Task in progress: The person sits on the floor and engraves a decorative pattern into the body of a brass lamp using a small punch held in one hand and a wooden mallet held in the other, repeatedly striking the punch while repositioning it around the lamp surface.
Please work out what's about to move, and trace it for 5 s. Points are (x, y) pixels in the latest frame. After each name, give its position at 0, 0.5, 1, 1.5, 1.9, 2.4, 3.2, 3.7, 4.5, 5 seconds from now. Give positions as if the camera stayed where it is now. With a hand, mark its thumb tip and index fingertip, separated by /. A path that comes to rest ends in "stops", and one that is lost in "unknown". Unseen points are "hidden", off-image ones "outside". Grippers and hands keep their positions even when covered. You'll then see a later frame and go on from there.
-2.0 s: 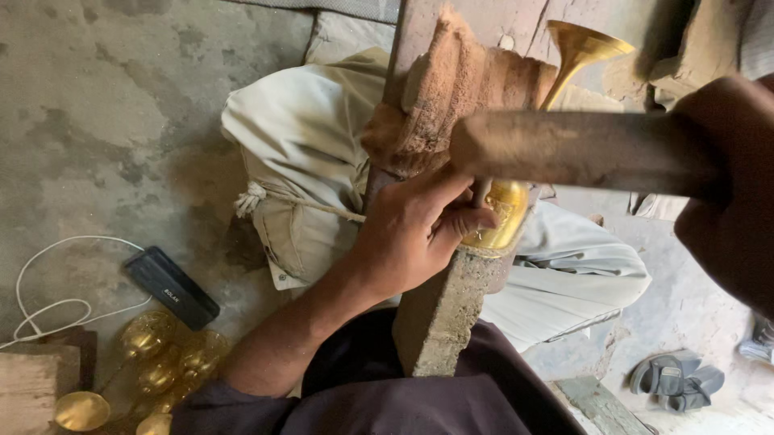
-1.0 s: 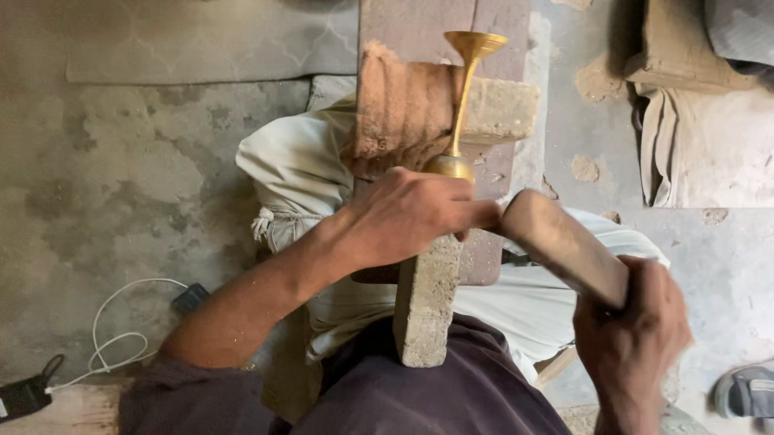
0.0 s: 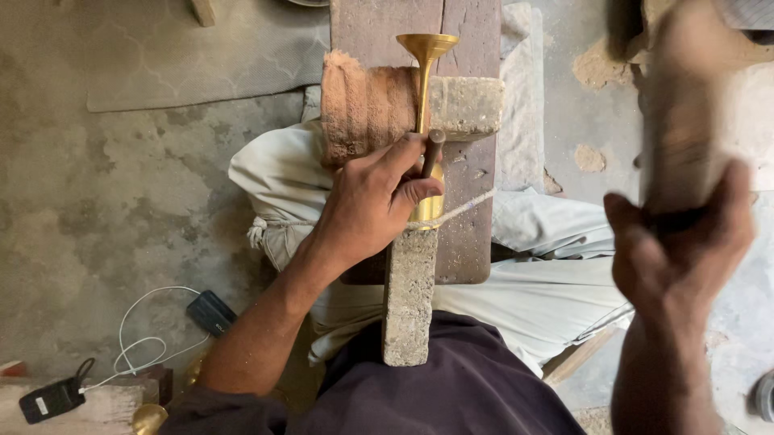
wooden mallet: (683, 121) (514, 115) (449, 115) (448, 145) (412, 88) (551, 146) (540, 292) (586, 286) (589, 178) (590, 262)
small engraving punch: (431, 157) (415, 170) (391, 189) (390, 186) (388, 184) (447, 169) (505, 241) (501, 202) (472, 175) (511, 207)
left hand: (445, 187)/(427, 156) (440, 188)/(412, 170) (417, 199)/(402, 193) (409, 189)/(392, 189) (419, 189)/(395, 185) (467, 191)/(450, 170) (472, 214)/(488, 220) (473, 211)/(495, 190) (457, 206)/(477, 162) (477, 209)/(503, 189)
right hand: (610, 203)/(673, 162) (631, 119)/(602, 73) (586, 102)/(549, 55) (609, 153)/(558, 88) (563, 123)/(536, 32) (645, 165)/(628, 119) (521, 285)/(558, 280) (534, 297)/(576, 288) (576, 236)/(590, 209) (550, 293)/(583, 273)

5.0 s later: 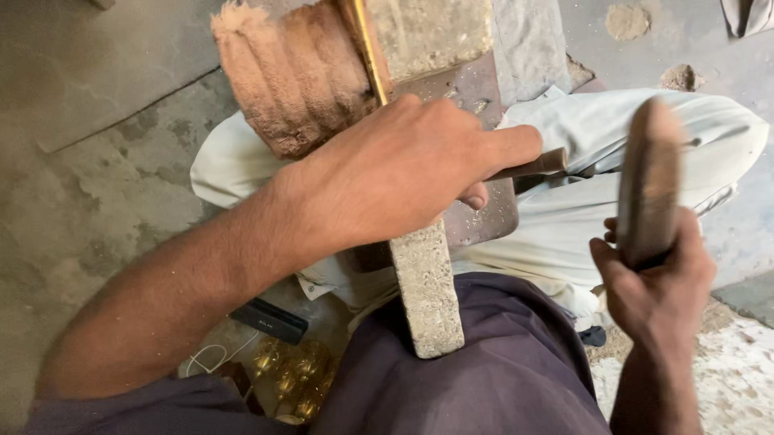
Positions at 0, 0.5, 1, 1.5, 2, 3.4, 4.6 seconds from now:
wooden mallet: (649, 187) (573, 223) (619, 169) outside (661, 169) (627, 48) (641, 73)
small engraving punch: (528, 167) (526, 196) (500, 138) (442, 139) (507, 173) (449, 147) (463, 145)
left hand: (481, 181)/(512, 144) (498, 191)/(510, 180) (486, 186)/(509, 135) (463, 178)/(443, 130) (484, 204)/(496, 163) (465, 183)/(446, 138) (476, 179)/(458, 135)
right hand: (600, 236)/(641, 203) (553, 236)/(596, 220) (612, 196)/(648, 175) (662, 116)/(705, 47) (623, 203)/(657, 164) (678, 147)/(684, 64) (685, 127)/(699, 57)

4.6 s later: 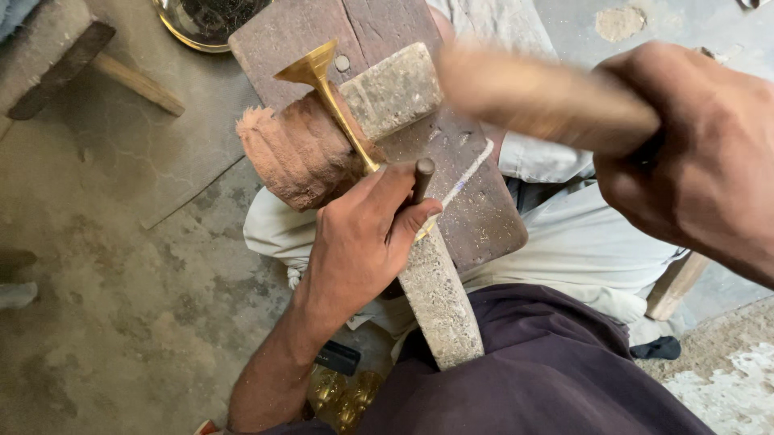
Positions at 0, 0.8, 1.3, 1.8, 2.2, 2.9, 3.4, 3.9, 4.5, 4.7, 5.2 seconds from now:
wooden mallet: (556, 103) (507, 63) (427, 53) (456, 39) (364, 158) (395, 163) (465, 173) (680, 48) (548, 42) (569, 23) (519, 114)
small engraving punch: (421, 185) (375, 215) (374, 203) (372, 203) (377, 209) (380, 216) (377, 212) (374, 209) stops
left hand: (437, 210)/(415, 178) (402, 216)/(378, 191) (401, 215)/(381, 188) (399, 218)/(379, 190) (403, 220)/(392, 195) (407, 221)/(392, 210) (409, 231)/(402, 211) (402, 223)/(376, 194) (395, 217)/(375, 192) (399, 219)/(374, 184) (400, 225)/(381, 175)
right hand: (609, 139)/(597, 84) (548, 155)/(559, 72) (512, 137)/(496, 83) (509, 140)/(493, 80) (510, 129)/(480, 88) (539, 144)/(510, 94) (613, 168)/(586, 118) (607, 154)/(615, 98) (616, 128)/(556, 54) (630, 119)/(565, 45) (633, 86)/(600, 71)

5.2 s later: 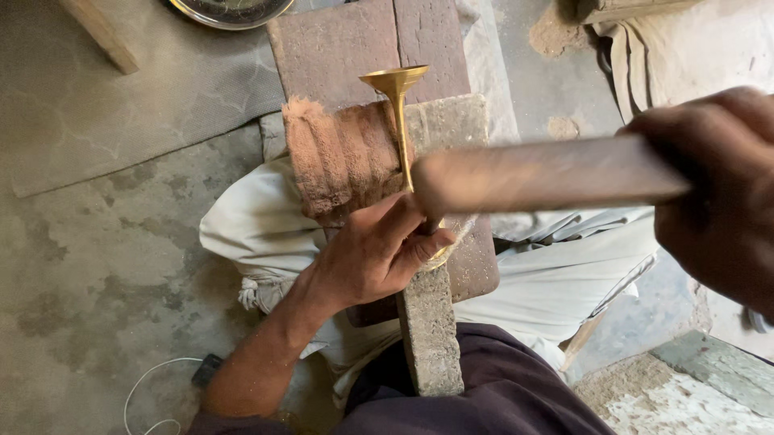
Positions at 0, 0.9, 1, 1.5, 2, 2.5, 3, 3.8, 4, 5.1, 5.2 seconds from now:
wooden mallet: (556, 175) (540, 184) (628, 125) (556, 95) (445, 180) (451, 171) (459, 184) (381, 148) (381, 140) (618, 123) (621, 113)
small engraving punch: (431, 225) (427, 219) (427, 218) (418, 218) hidden hidden hidden (307, 297) (310, 334) (468, 191) (467, 188)
brass goblet-shaped lamp: (408, 179) (408, 179) (408, 179) (408, 179) (408, 179) (408, 179) (408, 179) (401, 215) (408, 207) (421, 163) (421, 163)
left hand: (451, 248)/(451, 197) (448, 248)/(446, 222) (442, 243)/(432, 207) (437, 240)/(427, 206) (434, 248)/(433, 220) (432, 246)/(428, 202) (437, 242)/(438, 212) (315, 295)/(305, 276) (318, 332)/(306, 314) (487, 212)/(480, 164) (479, 212)/(473, 164)
right hand: (655, 177)/(632, 160) (647, 173)/(630, 139) (652, 181)/(634, 143) (619, 169)/(653, 120) (533, 156)/(526, 112) (548, 146)/(541, 108) (578, 168)/(573, 140) (403, 236)/(443, 189) (403, 232)/(438, 179) (578, 211)/(605, 163) (584, 196)/(613, 142)

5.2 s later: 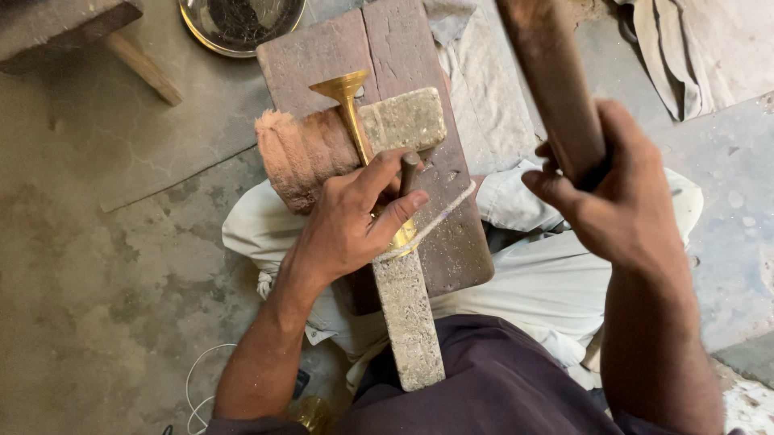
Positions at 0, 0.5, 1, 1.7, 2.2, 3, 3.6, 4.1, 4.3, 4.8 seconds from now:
wooden mallet: (559, 91) (541, 83) (556, 75) (455, 107) (614, 98) (430, 98) (409, 161) (407, 136) (410, 142) (512, 94)
small engraving punch: (408, 178) (406, 173) (407, 176) (404, 180) (391, 194) (389, 197) (383, 205) stops
left hand: (421, 200)/(411, 155) (418, 196)/(410, 156) (420, 197)/(414, 157) (413, 204)/(407, 173) (411, 210)/(401, 178) (406, 216)/(401, 178) (400, 222)/(397, 189) (401, 221)/(397, 184) (399, 224)/(398, 176) (394, 224)/(391, 194)
right hand: (532, 178)/(558, 120) (522, 150)/(524, 90) (537, 142)/(544, 96) (551, 175)/(550, 139) (528, 139)/(554, 118) (515, 167)/(514, 127) (508, 172)/(508, 128) (500, 170)/(502, 127) (504, 174)/(502, 130) (497, 177)/(497, 142)

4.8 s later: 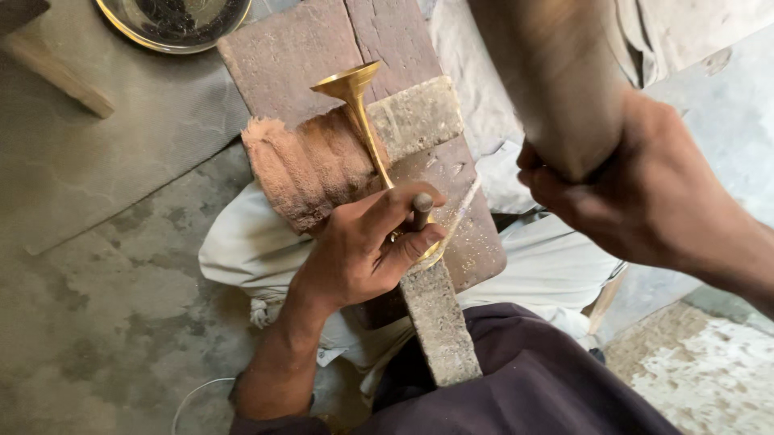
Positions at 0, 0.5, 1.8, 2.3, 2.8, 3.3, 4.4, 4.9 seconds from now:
wooden mallet: (556, 79) (635, 65) (533, 78) (443, 178) (413, 148) (442, 97) (378, 125) (633, 151)
small engraving punch: (420, 215) (421, 216) (421, 221) (419, 229) (417, 225) (395, 233) (392, 231) (249, 299)
left hand: (436, 236)/(427, 202) (436, 239)/(431, 199) (433, 250)/(439, 214) (437, 252)/(436, 223) (422, 257)/(426, 226) (415, 256)/(409, 220) (406, 259)/(404, 225) (259, 291)/(235, 280)
right hand: (542, 171)/(540, 133) (548, 173)/(549, 144) (563, 171)/(555, 133) (568, 180)/(556, 145) (538, 200)/(539, 146) (499, 210)/(507, 138) (513, 182)/(507, 147) (592, 210)/(615, 198)

